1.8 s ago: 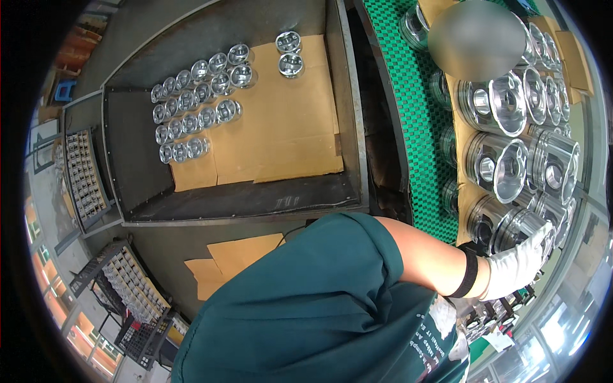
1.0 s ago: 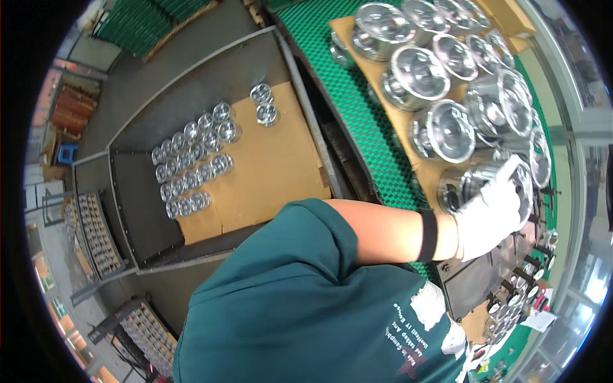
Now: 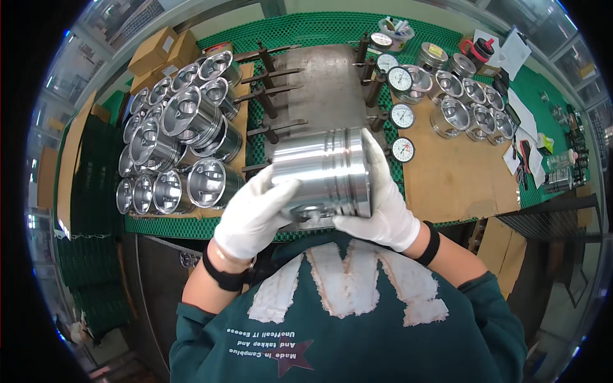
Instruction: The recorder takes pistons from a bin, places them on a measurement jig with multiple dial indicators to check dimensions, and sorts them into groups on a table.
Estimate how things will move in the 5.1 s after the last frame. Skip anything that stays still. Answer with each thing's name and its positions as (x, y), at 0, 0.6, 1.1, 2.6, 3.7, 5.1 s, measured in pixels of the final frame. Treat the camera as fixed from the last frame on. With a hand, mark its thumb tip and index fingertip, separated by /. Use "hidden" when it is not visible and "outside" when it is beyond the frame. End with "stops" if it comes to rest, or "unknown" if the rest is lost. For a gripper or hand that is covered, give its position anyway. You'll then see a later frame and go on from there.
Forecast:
shiny aluminium piston: (321, 174) (337, 173) (341, 157) (339, 151) (419, 136) (421, 116)
shiny aluminium piston: (190, 116) (190, 116) (190, 116) (190, 116) (186, 119) (350, 178)
left hand: (295, 198)/(302, 167) (330, 196)/(330, 167) (339, 176)/(330, 159) (339, 173)/(332, 154) (205, 129)/(191, 122) (355, 199)/(353, 153)
right hand: (331, 223)/(362, 138) (351, 198)/(357, 146) (354, 202)/(364, 168) (353, 193)/(368, 159) (425, 133)/(419, 142) (341, 208)/(341, 155)

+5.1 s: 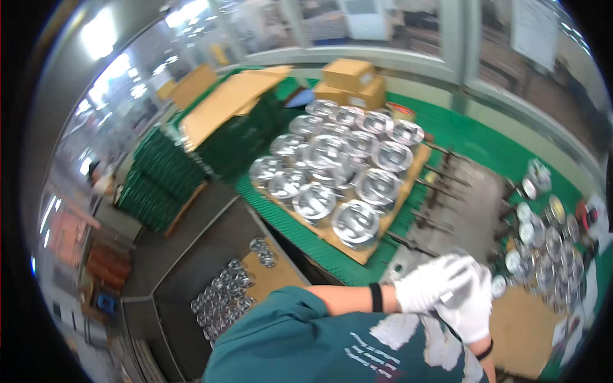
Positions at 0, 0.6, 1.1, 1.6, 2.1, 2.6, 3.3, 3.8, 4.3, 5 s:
shiny aluminium piston: (458, 284) (457, 264) (459, 260) (458, 258) (515, 310) (545, 328) (556, 319) stops
shiny aluminium piston: (329, 158) (329, 158) (329, 158) (329, 158) (329, 158) (320, 160) (328, 168) (444, 276) (454, 273) (461, 262)
left hand: (448, 300)/(470, 268) (447, 281)/(451, 268) (448, 275)/(453, 262) (448, 274)/(454, 261) (485, 288)/(510, 257) (312, 150)/(302, 126) (333, 158)/(320, 155) (425, 290)/(433, 269) (429, 286)/(451, 266) (446, 274)/(451, 262)
right hand: (437, 301)/(464, 265) (440, 303)/(457, 283) (442, 300)/(465, 280) (441, 297)/(462, 279) (516, 322)/(528, 301) (548, 332)/(543, 333) (551, 320)/(554, 313) (428, 309)/(474, 258) (449, 300)/(475, 263) (442, 301)/(459, 284)

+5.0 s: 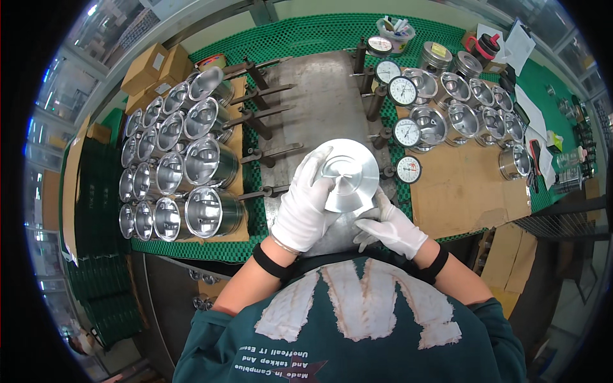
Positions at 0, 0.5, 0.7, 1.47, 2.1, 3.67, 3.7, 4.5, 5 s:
shiny aluminium piston: (345, 176) (344, 175) (347, 176) (511, 207) (523, 198) stops
shiny aluminium piston: (212, 212) (212, 212) (212, 212) (211, 211) (218, 245) (344, 174) (344, 174) (470, 193) (492, 164)
left hand: (338, 198)/(330, 186) (340, 197)/(327, 184) (342, 201)/(332, 185) (214, 227)/(200, 214) (203, 229)/(211, 236) (341, 196)/(329, 182) (341, 195)/(328, 182) (287, 176)/(263, 129) (189, 223)/(171, 217)
right hand: (358, 224)/(371, 190) (355, 222)/(370, 185) (360, 223)/(371, 185) (519, 209)/(514, 213) (520, 199)/(528, 191) (357, 224)/(370, 187) (357, 224)/(369, 186) (482, 198)/(472, 179) (500, 169)/(493, 173)

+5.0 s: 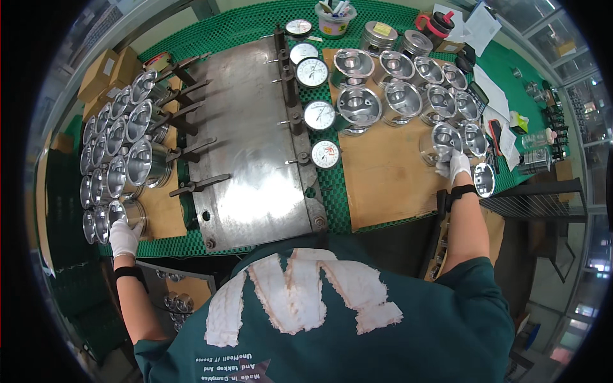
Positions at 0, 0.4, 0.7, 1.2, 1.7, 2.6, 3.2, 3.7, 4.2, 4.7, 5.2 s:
shiny aluminium piston: (125, 216) (147, 245) (180, 232) (233, 197) (255, 167) (252, 166) (429, 166) (414, 148) (401, 146) stops
shiny aluminium piston: (102, 224) (102, 224) (102, 224) (102, 224) (102, 224) (102, 224) (102, 224) (110, 222) (130, 235) (219, 224) (243, 194)
left hand: (140, 225)/(125, 221) (138, 228)/(140, 228) (159, 226)/(178, 220) (249, 209)/(236, 174) (259, 191)/(242, 179) (256, 192)/(237, 176) (144, 187)/(122, 167) (120, 229)/(104, 216) (114, 217)/(121, 215) (243, 241)/(218, 193) (252, 218)/(240, 192)
right hand: (451, 148)/(444, 152) (414, 148)/(418, 133) (243, 273)/(231, 179) (246, 218)/(231, 170) (278, 213)/(297, 173) (279, 208)/(297, 171) (444, 180)/(433, 181) (424, 148)/(416, 154) (380, 163)/(384, 138) (256, 244)/(244, 170) (286, 224)/(293, 172)

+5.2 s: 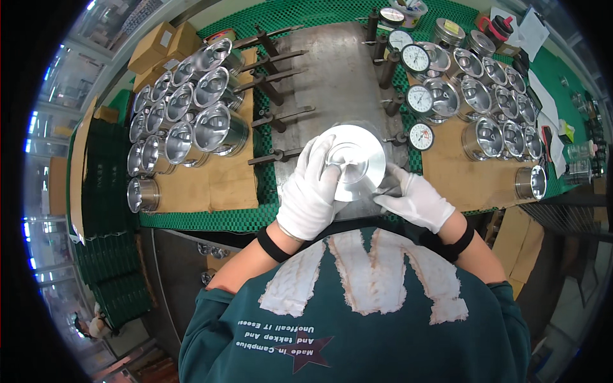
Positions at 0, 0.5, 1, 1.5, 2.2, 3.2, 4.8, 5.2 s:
shiny aluminium piston: (351, 163) (357, 138) (357, 137) (354, 135) (481, 172) (454, 140) stops
shiny aluminium piston: (219, 129) (219, 129) (219, 129) (219, 129) (221, 130) (286, 189) (354, 137) (357, 138)
left hand: (341, 192)/(339, 163) (351, 165)/(342, 147) (354, 160)/(346, 143) (354, 162)/(341, 145) (238, 123)/(222, 114) (258, 204)/(259, 173) (352, 163)/(340, 146) (354, 165)/(347, 146)
right hand: (377, 200)/(384, 151) (367, 188)/(380, 154) (367, 183)/(382, 149) (366, 181)/(380, 151) (494, 184)/(486, 182) (344, 238)/(338, 142) (366, 186)/(381, 152) (369, 189)/(383, 151)

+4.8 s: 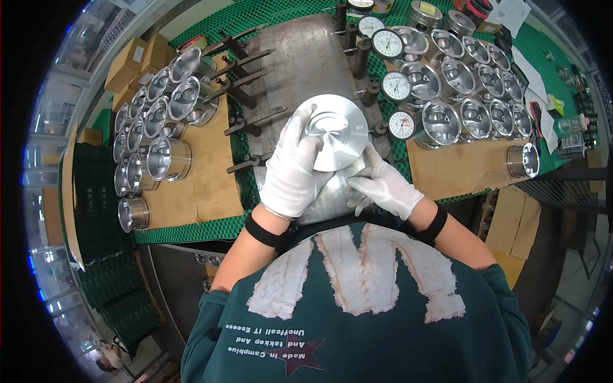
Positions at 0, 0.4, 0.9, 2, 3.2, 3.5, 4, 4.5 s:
shiny aluminium piston: (332, 133) (333, 134) (485, 170) (504, 162) stops
shiny aluminium piston: (168, 159) (168, 159) (168, 159) (273, 193) (335, 134) (334, 132) (361, 165) (485, 177)
left hand: (333, 160)/(317, 145) (335, 162)/(324, 144) (229, 116)/(210, 84) (239, 199)/(247, 182) (334, 161)/(318, 143) (333, 159)/(317, 142) (347, 182)/(330, 134) (149, 166)/(132, 171)
right hand: (350, 182)/(363, 144) (354, 184)/(365, 143) (504, 180)/(493, 173) (335, 232)/(328, 138) (353, 191)/(364, 149) (351, 189)/(365, 144) (382, 189)/(384, 148) (500, 186)/(491, 191)

